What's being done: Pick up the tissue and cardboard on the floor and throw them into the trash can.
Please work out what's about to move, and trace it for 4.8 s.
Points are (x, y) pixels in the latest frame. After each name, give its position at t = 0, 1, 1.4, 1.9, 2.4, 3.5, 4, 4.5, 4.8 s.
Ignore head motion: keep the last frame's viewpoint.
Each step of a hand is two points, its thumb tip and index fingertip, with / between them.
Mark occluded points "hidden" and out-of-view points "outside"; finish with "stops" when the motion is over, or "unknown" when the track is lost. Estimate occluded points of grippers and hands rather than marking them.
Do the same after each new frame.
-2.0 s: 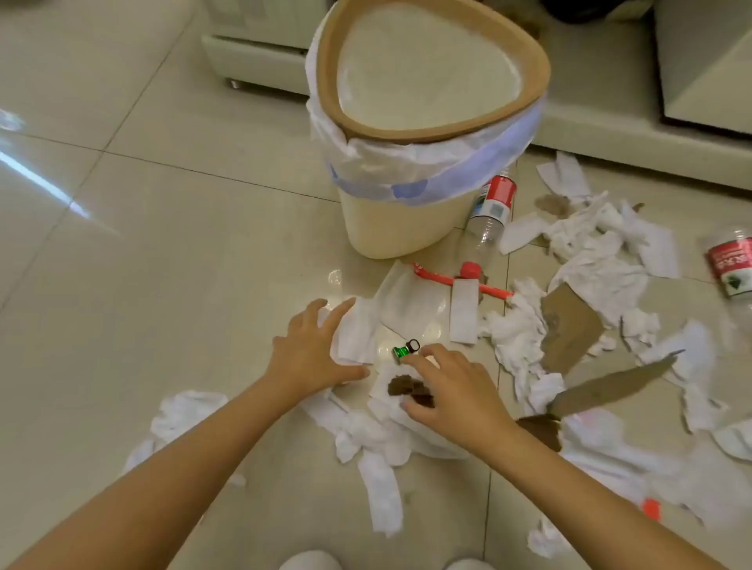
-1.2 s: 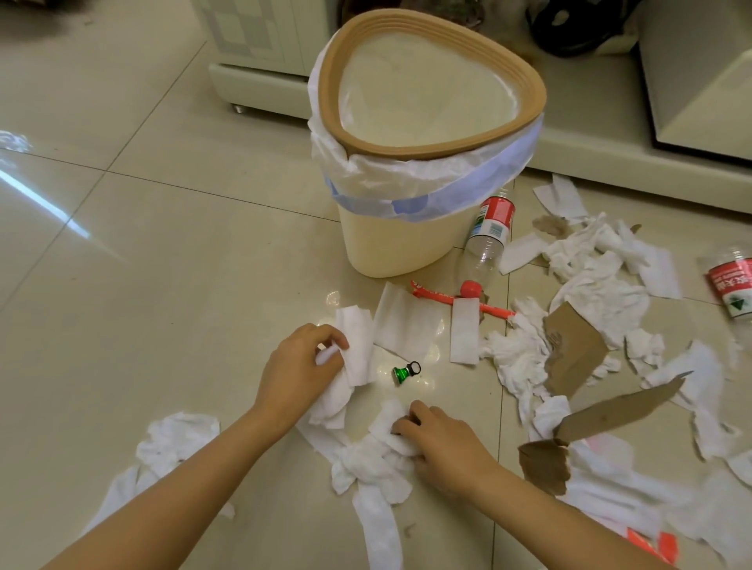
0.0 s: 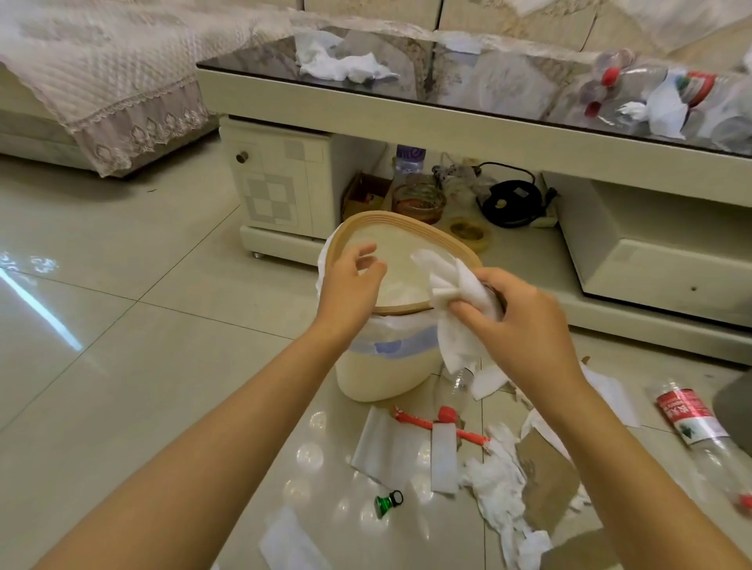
folded rectangular tissue: (444, 457) (444, 457) (444, 457) (444, 457) (446, 453) (420, 432) (425, 392) (419, 215) hidden
thin red wrapper strip: (438, 428) (438, 428) (438, 428) (438, 428) (438, 428) (455, 431) (458, 383) (467, 182) (392, 302)
crumpled white tissue: (496, 484) (496, 484) (496, 484) (496, 484) (496, 484) (476, 476) (455, 449) (463, 263) (426, 246)
left hand: (381, 257)/(378, 239) (365, 305)/(367, 292) (402, 394)/(398, 360) (400, 507)/(411, 435) (441, 452)/(452, 430) (421, 431)/(423, 432) (424, 394)/(436, 385) (432, 217)/(431, 218) (407, 259)/(382, 219)
right hand: (452, 299)/(456, 277) (397, 278)/(396, 273) (417, 389)/(417, 378) (467, 465)/(465, 447) (476, 488)/(479, 460) (490, 508)/(469, 459) (477, 436)/(468, 434) (473, 264)/(471, 263) (436, 240)/(431, 245)

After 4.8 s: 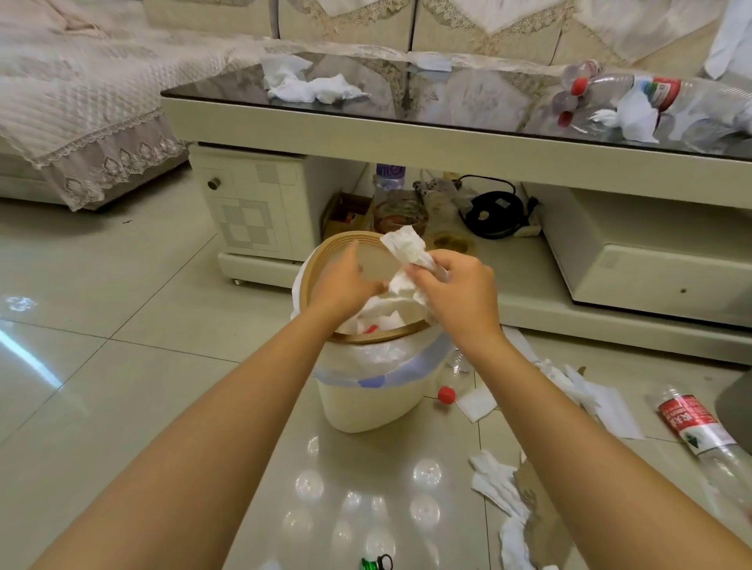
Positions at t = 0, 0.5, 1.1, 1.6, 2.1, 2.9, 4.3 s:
loose white tissue clump: outside outside outside outside outside outside (377, 262)
left hand: (387, 281)/(359, 241) (348, 275)/(355, 273) (299, 502)/(307, 502) outside outside outside (390, 271)/(384, 245)
right hand: (413, 260)/(409, 266) (398, 289)/(396, 283) (331, 555)/(337, 554) outside outside outside (414, 276)/(419, 255)

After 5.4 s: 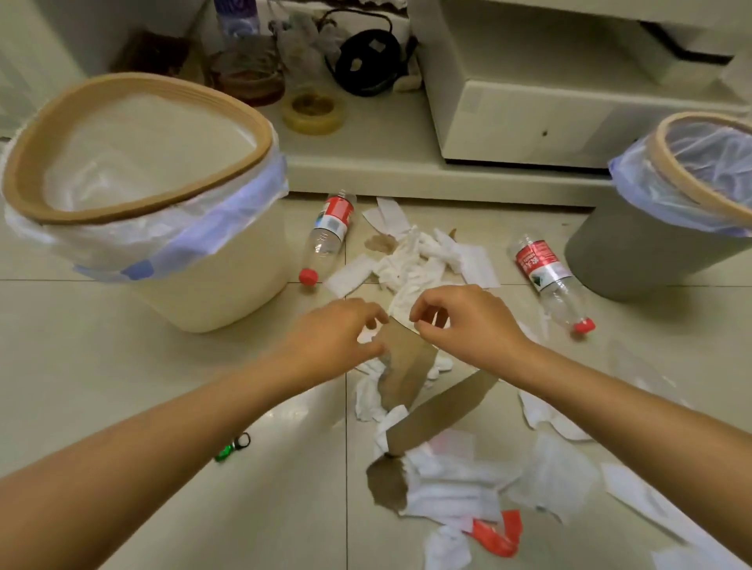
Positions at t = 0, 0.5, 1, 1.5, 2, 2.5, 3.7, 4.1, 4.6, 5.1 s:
wide brown cardboard piece: (403, 362) (403, 362) (383, 369) (386, 343) (406, 204) (179, 82) hidden hidden hidden hidden
narrow crumpled tissue: (370, 358) (361, 366) (351, 374) (353, 336) (364, 186) (111, 71) hidden hidden hidden hidden
wrinkled white tissue: (411, 300) (411, 300) (415, 323) (426, 338) (471, 236) (320, 125) (262, 162) (255, 177) hidden hidden
small white tissue wad: (369, 397) (359, 409) (348, 421) (340, 413) stops
left hand: (392, 340)/(388, 317) (414, 381)/(370, 329) (375, 372)/(362, 358) (371, 345)/(369, 333) (393, 197)/(393, 171) (152, 71)/(122, 26) (220, 155)/(218, 155) (145, 140)/(153, 125) (202, 111)/(194, 94) (380, 241)/(375, 225)
right hand: (419, 321)/(410, 323) (433, 335)/(420, 318) (434, 382)/(406, 322) (429, 338)/(418, 325) (466, 234)/(461, 212) (313, 140)/(312, 108) (287, 129)/(267, 123) (344, 166)/(326, 161) (367, 200)/(352, 197) (395, 236)/(384, 235)

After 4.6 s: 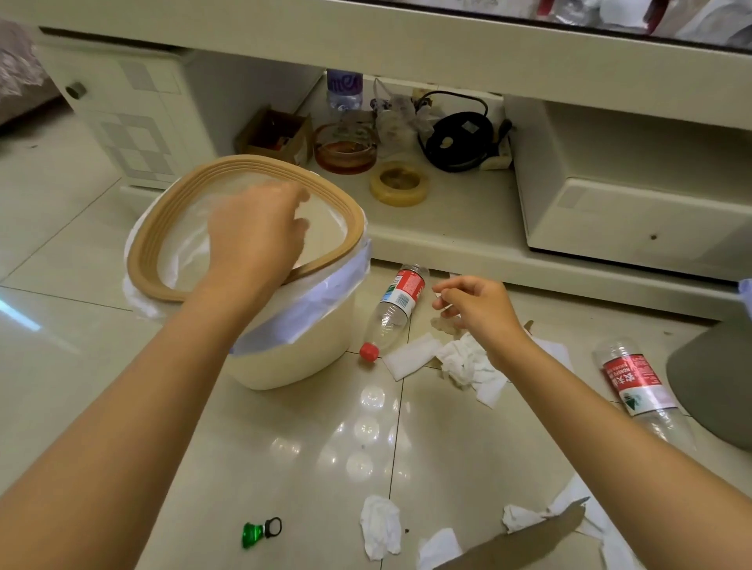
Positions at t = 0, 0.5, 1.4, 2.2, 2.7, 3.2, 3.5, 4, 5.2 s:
large crumpled tissue wad: (468, 362) (468, 362) (466, 337) (465, 358) (472, 289) (354, 153) (237, 215) hidden hidden
left hand: (305, 205)/(302, 187) (452, 333)/(449, 314) (419, 323)/(431, 294) (441, 353)/(448, 354) (438, 286)/(454, 289) (307, 161)/(329, 151) (196, 196)/(200, 160) (270, 212)/(257, 166) (266, 537)/(278, 497)
right hand: (448, 295)/(432, 292) (468, 328)/(456, 325) (466, 380)/(486, 340) (472, 364)/(477, 358) (473, 294)/(475, 298) (356, 171)/(361, 156) (285, 193)/(275, 161) (304, 224)/(295, 179) outside/(375, 529)

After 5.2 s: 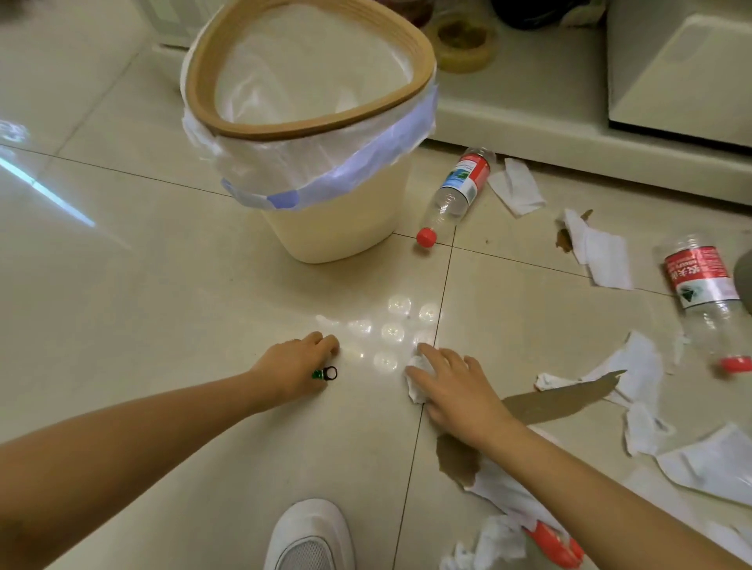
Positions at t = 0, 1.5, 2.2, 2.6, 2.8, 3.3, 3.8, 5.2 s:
long brown cardboard strip: (555, 402) (488, 347) (477, 399) (478, 394) (480, 375) (472, 233) outside (284, 88)
large layered white tissue: (511, 494) (511, 494) (504, 451) (517, 426) (525, 401) (550, 272) outside (341, 110)
bent red tape strip: (555, 545) (555, 545) (555, 545) (546, 506) (540, 490) (516, 432) stops
small brown cardboard scrap: (456, 458) (456, 458) (456, 458) (472, 460) (461, 431) (417, 384) stops
small white tissue wad: (418, 378) hidden (484, 310) stops
left hand: (325, 378)/(333, 351) (501, 349)/(493, 352) (489, 454)/(491, 391) (498, 435)/(484, 399) (484, 416)/(467, 400) (486, 289)/(478, 261) outside (491, 170)/(492, 164)
right hand: (446, 419)/(419, 380) (563, 437)/(560, 406) (531, 464)/(512, 435) (521, 416)/(523, 419) (537, 396)/(538, 403) (568, 284)/(574, 273) outside (493, 182)/(497, 167)

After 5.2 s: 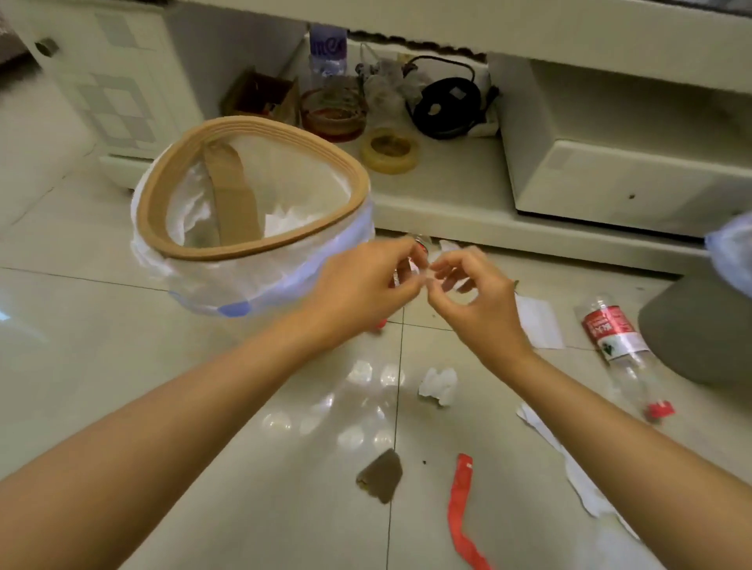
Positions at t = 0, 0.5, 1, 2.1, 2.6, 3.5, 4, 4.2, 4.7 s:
bent red tape strip: (459, 523) (459, 523) (459, 523) outside outside (608, 511) (623, 450) (629, 463) (605, 427)
small brown cardboard scrap: (381, 475) (382, 478) (439, 410) hidden hidden hidden hidden hidden hidden
small white tissue wad: (438, 384) (438, 384) (448, 386) (475, 552) outside (532, 476) hidden hidden hidden
twisted white tissue: outside outside outside outside outside (561, 544) (600, 479) (602, 487) (580, 452)
flat square tissue: outside outside outside outside outside outside outside outside (617, 562)
left hand: (426, 273)/(426, 268) (391, 471)/(412, 428) (437, 400)/(439, 394) (460, 556)/(491, 543) outside/(512, 563) (538, 504)/(524, 484) (583, 494)/(580, 438) (574, 489)/(585, 436) (553, 428)/(554, 408)
right hand: (429, 281)/(431, 269) (521, 416)/(515, 402) (526, 437)/(515, 426) (573, 490)/(552, 481) (559, 508)/(544, 497) (631, 518)/(632, 493) outside/(622, 504) (591, 561)/(621, 513) (604, 527)/(608, 520)

